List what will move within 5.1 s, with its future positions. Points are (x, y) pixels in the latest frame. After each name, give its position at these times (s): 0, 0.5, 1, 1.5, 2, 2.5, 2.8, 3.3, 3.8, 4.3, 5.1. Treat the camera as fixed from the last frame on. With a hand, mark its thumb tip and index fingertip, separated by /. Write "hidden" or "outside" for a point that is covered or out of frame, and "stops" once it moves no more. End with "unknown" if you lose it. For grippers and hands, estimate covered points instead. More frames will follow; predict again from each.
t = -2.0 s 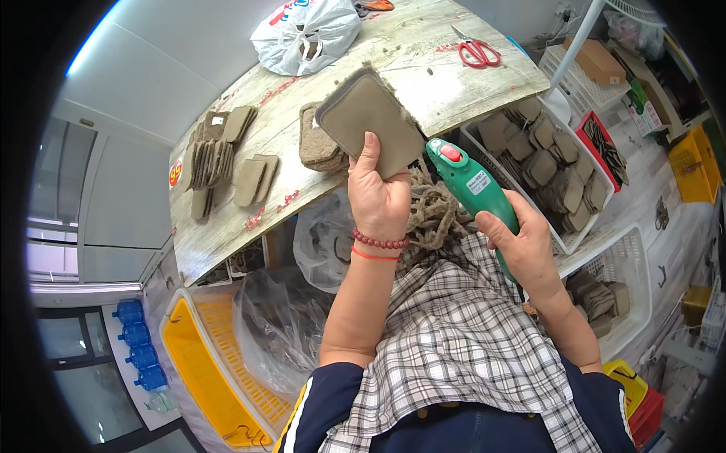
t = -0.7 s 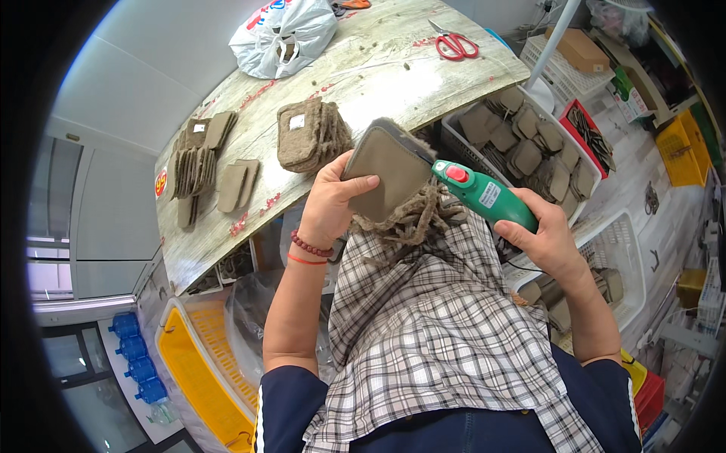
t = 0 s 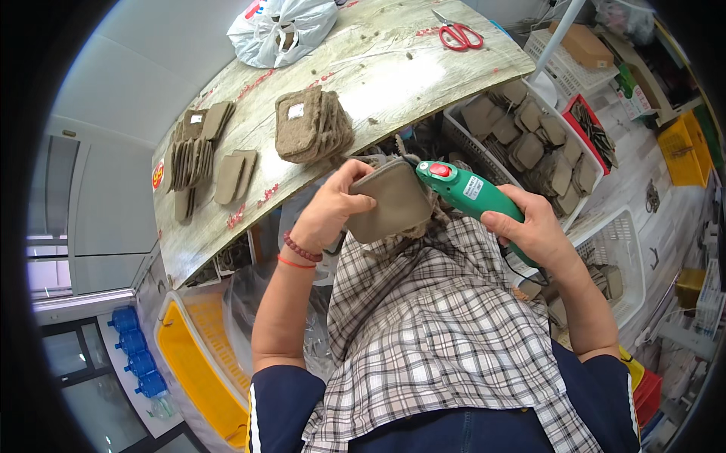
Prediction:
green electric scissors: (472, 194) (462, 213) (449, 214) (455, 190) (474, 195) (464, 194) (458, 178) (465, 176) (474, 161) (494, 162) (478, 186)
brown fabric pad: (389, 200) (361, 217) (384, 234) (310, 197) (228, 181) stops
brown fabric pad: (297, 121) (297, 121) (297, 121) (297, 121) (297, 121) (296, 109) (260, 111) (352, 101) (386, 119) (402, 149) (411, 188)
left hand: (375, 200)/(376, 176) (355, 197)/(355, 181) (384, 214)/(382, 161) (291, 190)/(294, 159) (295, 133)/(268, 122) (302, 126)/(292, 105) (265, 121)/(259, 107) (352, 115)/(344, 102) (388, 138)/(377, 122) (397, 164)/(394, 140) (400, 195)/(403, 169)
right hand: (483, 216)/(485, 207) (476, 236)/(476, 223) (463, 237)/(464, 222) (467, 204)/(466, 201) (483, 211)/(481, 208) (475, 213)/(475, 209) (466, 204)/(467, 189) (471, 203)/(472, 192) (477, 189)/(480, 178) (502, 190)/(502, 183) (486, 214)/(490, 194)

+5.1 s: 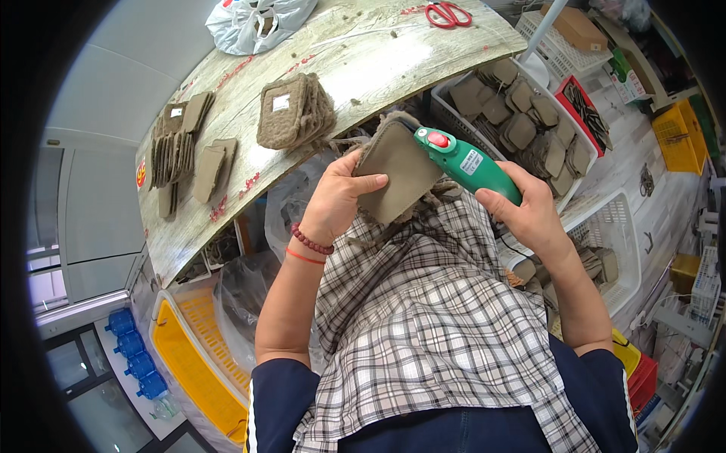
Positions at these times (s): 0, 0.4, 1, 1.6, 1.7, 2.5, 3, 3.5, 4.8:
green electric scissors: (470, 166) (471, 177) (448, 192) (433, 170) (448, 180) (429, 192) (423, 152) (454, 164) (446, 148)
brown fabric pad: (397, 170) (364, 176) (364, 192) (368, 203) (333, 193) (347, 201) (235, 169) (205, 169) (205, 169)
brown fabric pad: (281, 112) (281, 112) (281, 112) (281, 112) (281, 112) (281, 112) (281, 112) (281, 112) (329, 89)
left hand: (386, 177)/(389, 150) (347, 166)/(343, 148) (353, 173)/(349, 160) (353, 185)/(354, 173) (316, 176)/(316, 166) (332, 181)/(332, 172) (212, 169)/(211, 159) (315, 118)/(280, 105) (329, 108)/(318, 92)
right hand: (478, 196)/(483, 175) (486, 196)/(486, 196) (464, 216)/(465, 204) (448, 195)/(450, 187) (462, 204)/(463, 191) (447, 218)/(448, 196) (438, 173)/(442, 168) (462, 181)/(465, 180) (452, 183)/(456, 167)

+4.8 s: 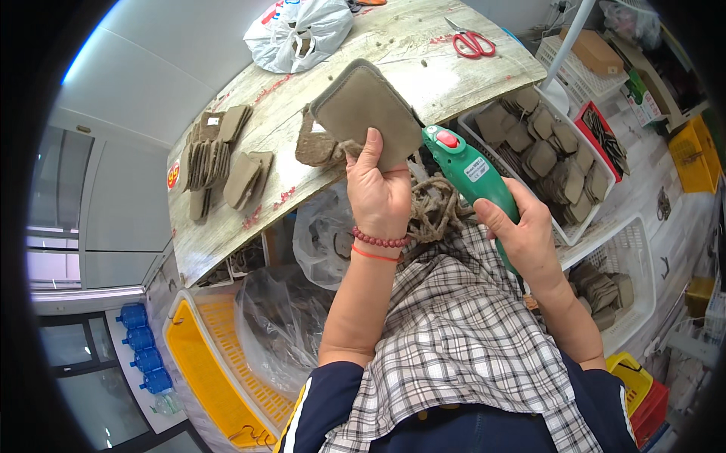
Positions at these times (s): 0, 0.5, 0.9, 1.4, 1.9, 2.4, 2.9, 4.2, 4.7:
green electric scissors: (472, 174) (480, 155) (500, 177) (493, 200) (478, 195) (472, 215) (460, 215) (456, 207) (477, 204)
brown fabric pad: (366, 114) (403, 140) (399, 163) (402, 180) (402, 208) (371, 204) (389, 220) (239, 185) (240, 181)
left hand: (368, 132)/(357, 117) (406, 159)/(395, 138) (390, 172)/(387, 148) (390, 189)/(393, 161) (387, 208)/(392, 180) (356, 187)/(354, 176) (380, 202)/(378, 190) (226, 181)/(224, 178) (332, 139)/(304, 126)
right hand: (476, 206)/(480, 192) (486, 186)/(489, 178) (513, 206)/(512, 190) (504, 230)/(509, 200) (492, 219)/(493, 212) (485, 234)/(485, 226) (475, 239)/(477, 226) (466, 228)/(468, 211) (484, 224)/(486, 215)

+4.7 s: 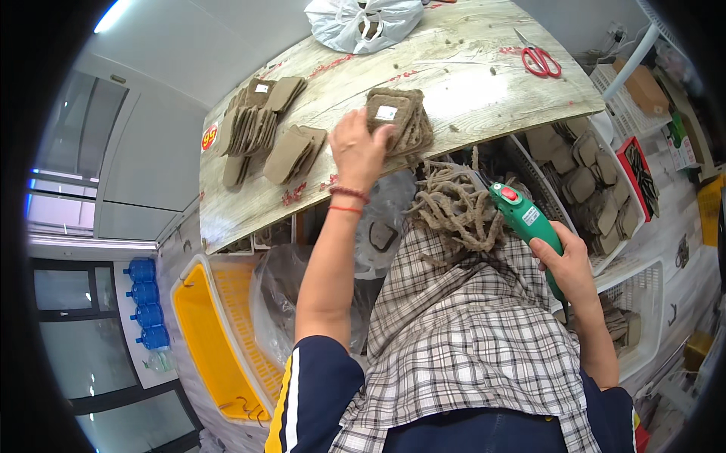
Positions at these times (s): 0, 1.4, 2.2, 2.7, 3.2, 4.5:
green electric scissors: (528, 221) (538, 198) (562, 202) (550, 225) (538, 223) (506, 229)
brown fabric pad: (387, 118) (451, 124) (472, 170) (468, 191) (468, 222) (459, 248)
left hand: (391, 128)/(363, 110) (452, 136)/(443, 121) (462, 177)/(464, 157) (459, 194)/(465, 173) (460, 220)/(467, 196) (456, 227)/(456, 168)
right hand: (532, 241)/(534, 232) (538, 228)/(540, 214) (568, 233)/(566, 220) (555, 254)/(562, 230) (547, 247)/(546, 239) (521, 254)/(520, 239)

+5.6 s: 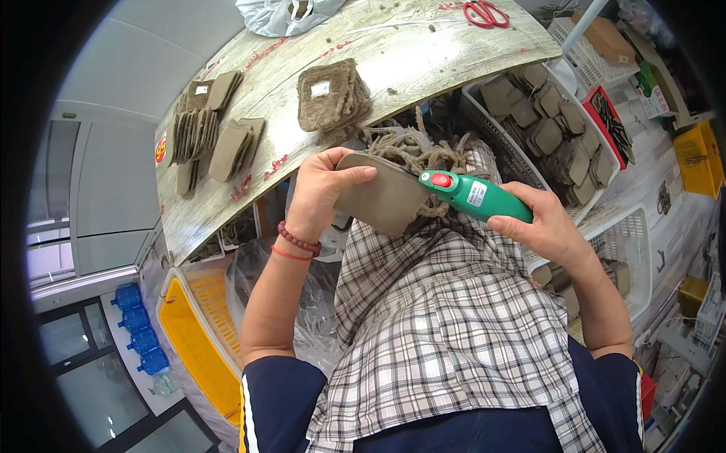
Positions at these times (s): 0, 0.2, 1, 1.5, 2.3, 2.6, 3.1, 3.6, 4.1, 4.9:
green electric scissors: (475, 197) (469, 196) (476, 162) (491, 168) (477, 149) (486, 151) (496, 139) (514, 146) (510, 178) (487, 175)
brown fabric pad: (382, 194) (387, 199) (234, 146) (226, 150) stops
brown fabric pad: (322, 97) (322, 97) (322, 97) (322, 97) (335, 77) (363, 77) (399, 99) (411, 132) (414, 157) (389, 176)
left hand: (372, 171)/(368, 164) (378, 180)/(379, 164) (215, 147)/(211, 139) (350, 99)/(318, 91) (334, 85)/(324, 78) (367, 85)/(354, 77) (406, 112)/(397, 95) (411, 144)/(410, 120) (405, 167)/(413, 131) (378, 173)/(375, 152)
right hand: (491, 225)/(491, 203) (484, 225)/(486, 203) (489, 181)/(487, 175) (500, 187)/(498, 186) (485, 180)/(486, 166) (492, 181)/(494, 167) (502, 170)/(503, 159) (524, 179)/(522, 168) (522, 208)/(524, 181) (501, 199)/(500, 192)

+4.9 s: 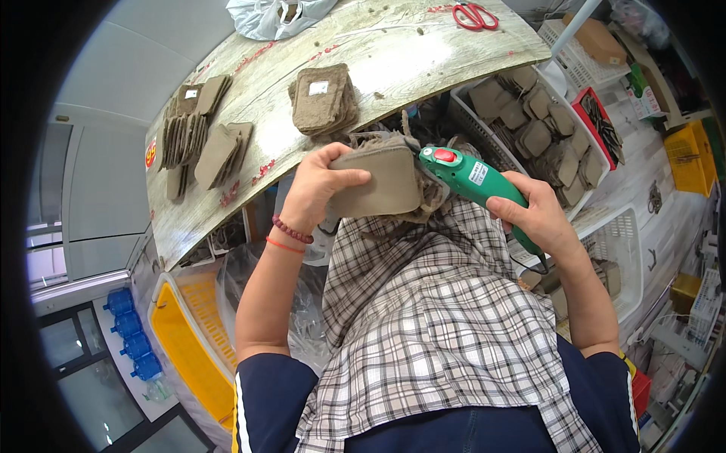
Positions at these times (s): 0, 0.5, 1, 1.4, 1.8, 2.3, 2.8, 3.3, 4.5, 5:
green electric scissors: (474, 179) (464, 194) (448, 194) (422, 185) (469, 170) (479, 180) (464, 154) (472, 148) (508, 171) (484, 165)
brown fabric pad: (375, 180) (359, 191) (376, 208) (364, 228) (206, 150) stops
brown fabric pad: (318, 99) (318, 99) (318, 99) (318, 99) (318, 99) (315, 90) (306, 74) (358, 75) (407, 140) (415, 160)
left hand: (365, 177)/(362, 157) (350, 174)/(350, 164) (378, 196)/(377, 179) (366, 206)/(372, 181) (206, 139)/(180, 136) (328, 105)/(313, 89) (313, 86)/(299, 77) (368, 89)/(347, 77) (389, 155)/(395, 124) (404, 171)/(409, 140)
right hand: (488, 203)/(487, 195) (480, 219)/(479, 202) (467, 222)/(464, 202) (442, 207)/(440, 192) (481, 191)/(479, 188) (490, 201)/(489, 199) (472, 183)/(474, 169) (476, 181)/(478, 168) (521, 205)/(524, 173) (494, 195)/(502, 169)

